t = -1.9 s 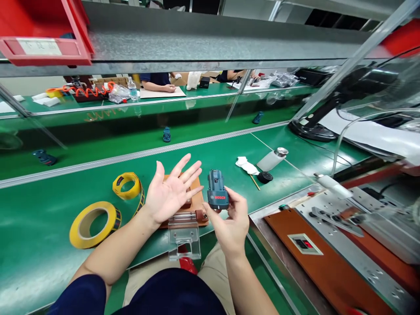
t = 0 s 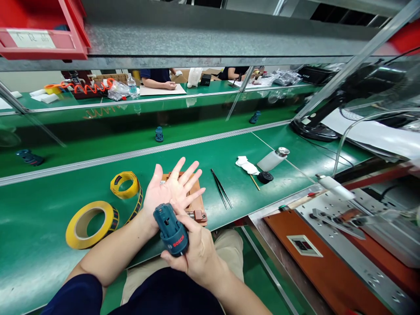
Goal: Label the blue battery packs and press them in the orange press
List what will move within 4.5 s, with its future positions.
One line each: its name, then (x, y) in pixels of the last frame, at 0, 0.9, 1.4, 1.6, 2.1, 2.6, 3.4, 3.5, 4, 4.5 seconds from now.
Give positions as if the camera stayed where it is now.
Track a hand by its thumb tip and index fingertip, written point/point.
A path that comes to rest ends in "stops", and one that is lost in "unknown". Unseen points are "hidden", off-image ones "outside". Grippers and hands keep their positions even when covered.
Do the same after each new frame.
blue battery pack: (171, 229) (254, 222) (282, 235) (282, 237) (283, 242) (314, 268) outside outside outside outside
blue battery pack: (159, 135) (159, 135) (157, 134) (177, 139) (223, 150) (231, 155) stops
left hand: (161, 162)/(185, 156) (280, 232)/(269, 224) (191, 132)/(185, 129) (169, 126)/(163, 123) (231, 151)/(230, 146) (305, 237)/(283, 227) outside outside outside outside
right hand: (163, 257)/(179, 212) (241, 237)/(260, 217) (279, 245)/(283, 230) unknown

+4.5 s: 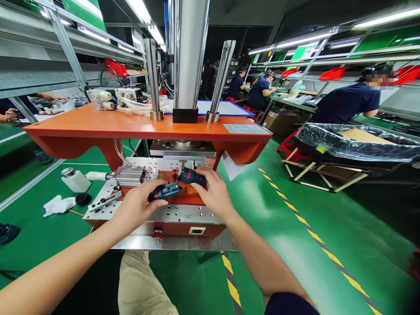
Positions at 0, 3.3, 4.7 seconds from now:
blue battery pack: (7, 233) outside outside
left hand: (169, 198)/(169, 182) outside unknown
right hand: (195, 182)/(196, 172) (51, 303)/(49, 303) outside

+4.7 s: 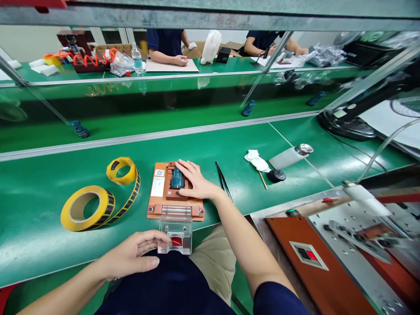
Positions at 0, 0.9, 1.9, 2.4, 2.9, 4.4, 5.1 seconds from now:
black tweezers: (223, 180) (222, 179) (183, 161) (162, 157) (204, 159) (203, 160) (237, 162)
yellow label roll with trailing strip: (87, 207) (87, 207) (86, 218) (86, 217) (90, 208) stops
clear hinged jig cover: (175, 234) (179, 194) stops
left hand: (159, 262)/(170, 243) (121, 176)/(124, 171) (123, 177)/(120, 176) (131, 181)/(129, 181) (142, 167)/(136, 158) (182, 218)/(182, 192) (181, 195)/(174, 167)
right hand: (176, 193)/(175, 165) (226, 190)/(226, 186) (168, 173)/(171, 168) (143, 167)/(152, 163) (188, 166)/(192, 166) (188, 169)/(192, 169) (216, 163)/(220, 159)

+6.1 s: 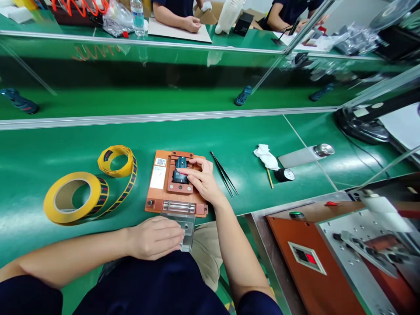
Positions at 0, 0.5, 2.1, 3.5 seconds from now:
blue battery pack: (180, 171) (182, 171) (185, 175) (229, 192)
left hand: (178, 245)/(186, 242) (176, 245)/(183, 241) (192, 162)/(184, 174) (239, 214)/(231, 187)
right hand: (190, 176)/(179, 171) (192, 165)/(182, 163) (189, 188)/(183, 186) (231, 222)/(263, 209)

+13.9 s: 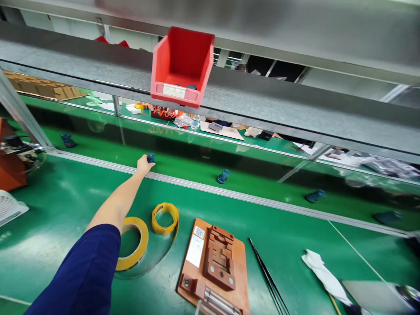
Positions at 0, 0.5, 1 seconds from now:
left hand: (156, 158)/(152, 156) (219, 165)/(215, 163) (232, 167)/(232, 171)

